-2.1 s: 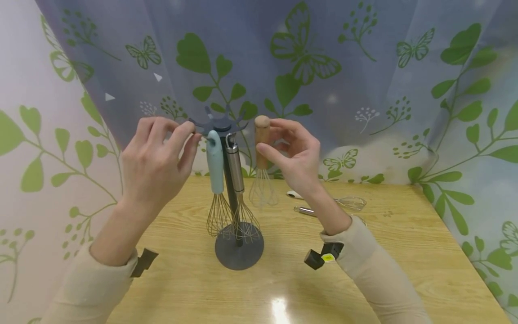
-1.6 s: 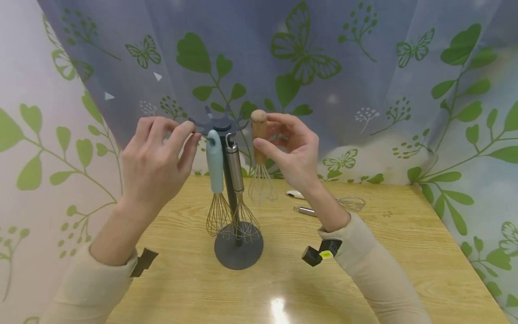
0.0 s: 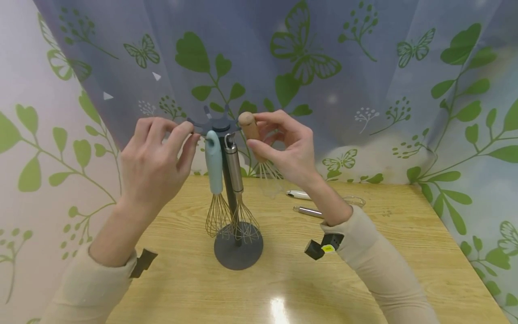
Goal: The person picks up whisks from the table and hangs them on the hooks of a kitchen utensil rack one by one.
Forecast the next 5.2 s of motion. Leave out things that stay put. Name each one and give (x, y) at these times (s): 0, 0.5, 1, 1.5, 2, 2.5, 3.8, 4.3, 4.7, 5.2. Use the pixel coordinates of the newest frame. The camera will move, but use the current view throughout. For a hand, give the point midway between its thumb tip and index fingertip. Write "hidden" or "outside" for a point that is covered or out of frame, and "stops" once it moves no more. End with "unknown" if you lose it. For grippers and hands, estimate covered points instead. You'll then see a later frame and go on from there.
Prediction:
wooden-handled whisk with white wires: (259, 155) (259, 155) (259, 156) (258, 156) (257, 157) (259, 162) stops
right hand: (254, 133) (253, 135) (251, 136) (250, 136) (249, 137) (249, 138) (249, 138) (249, 137) (255, 139) (267, 144)

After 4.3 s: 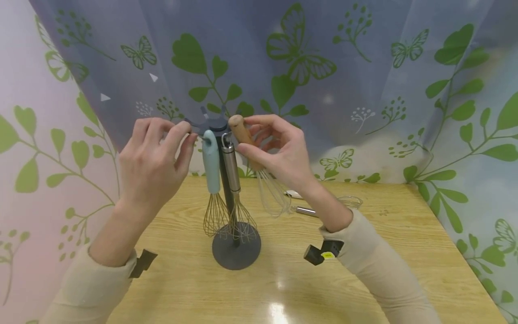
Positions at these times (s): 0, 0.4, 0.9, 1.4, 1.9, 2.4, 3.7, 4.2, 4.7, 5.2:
right hand: (246, 137) (252, 139) (264, 144) (274, 151) (284, 163) (289, 174) (297, 189) (300, 192) (301, 194) (302, 196)

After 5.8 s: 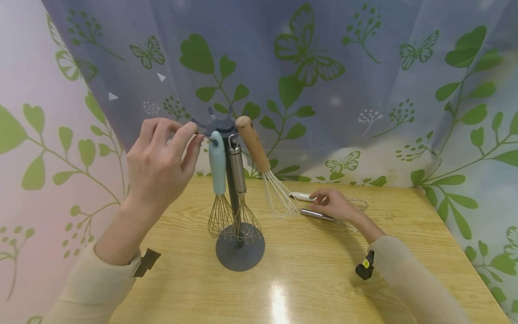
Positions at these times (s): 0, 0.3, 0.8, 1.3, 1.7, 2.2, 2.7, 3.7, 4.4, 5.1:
small steel whisk: (332, 219) (332, 219) (331, 218) (330, 219) (330, 219) (330, 220) (330, 220) (328, 215) (324, 212) (318, 208)
right hand: (308, 201) (306, 204) (305, 206) (301, 208) (301, 209) (303, 211) (304, 212) (303, 205) (300, 199) (297, 191)

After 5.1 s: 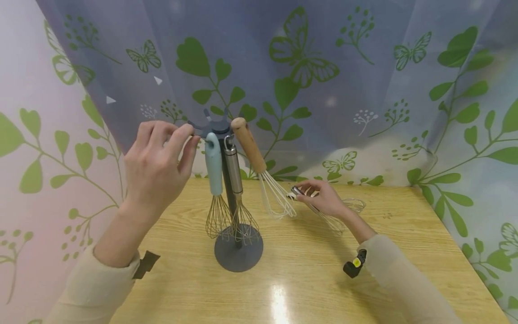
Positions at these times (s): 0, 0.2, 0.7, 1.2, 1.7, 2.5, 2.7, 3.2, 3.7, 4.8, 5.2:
small steel whisk: (315, 208) (313, 206) (309, 203) (305, 201) (301, 198) (295, 192) (294, 192) (290, 189) (288, 185) (285, 176) (285, 175)
right hand: (295, 191) (294, 189) (293, 184) (291, 180) (289, 175) (285, 169) (284, 168) (281, 165) (279, 161) (276, 154) (275, 154)

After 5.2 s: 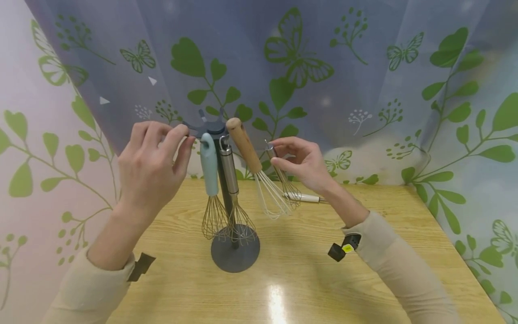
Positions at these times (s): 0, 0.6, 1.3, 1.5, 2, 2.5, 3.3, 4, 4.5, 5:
small steel whisk: (281, 175) (278, 169) (277, 160) (275, 157) (275, 151) (272, 147) (267, 148) (263, 154) (259, 155) (253, 158)
right hand: (271, 154) (269, 151) (265, 138) (264, 136) (261, 128) (257, 124) (250, 129) (248, 136) stops

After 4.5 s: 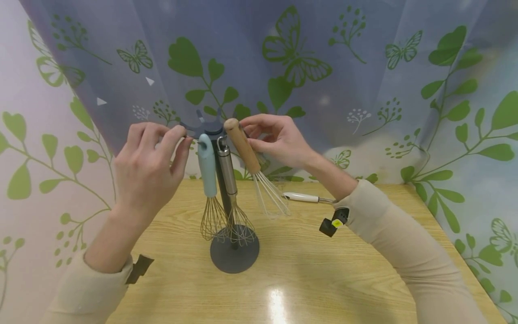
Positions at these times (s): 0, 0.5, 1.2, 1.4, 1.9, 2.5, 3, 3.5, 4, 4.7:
small steel whisk: (257, 156) (251, 159) (242, 163) (241, 164) (238, 165) stops
right hand: (246, 136) (244, 139) (241, 140) (240, 141) (239, 142) (239, 144) (240, 145) (240, 146) (245, 140) (246, 129)

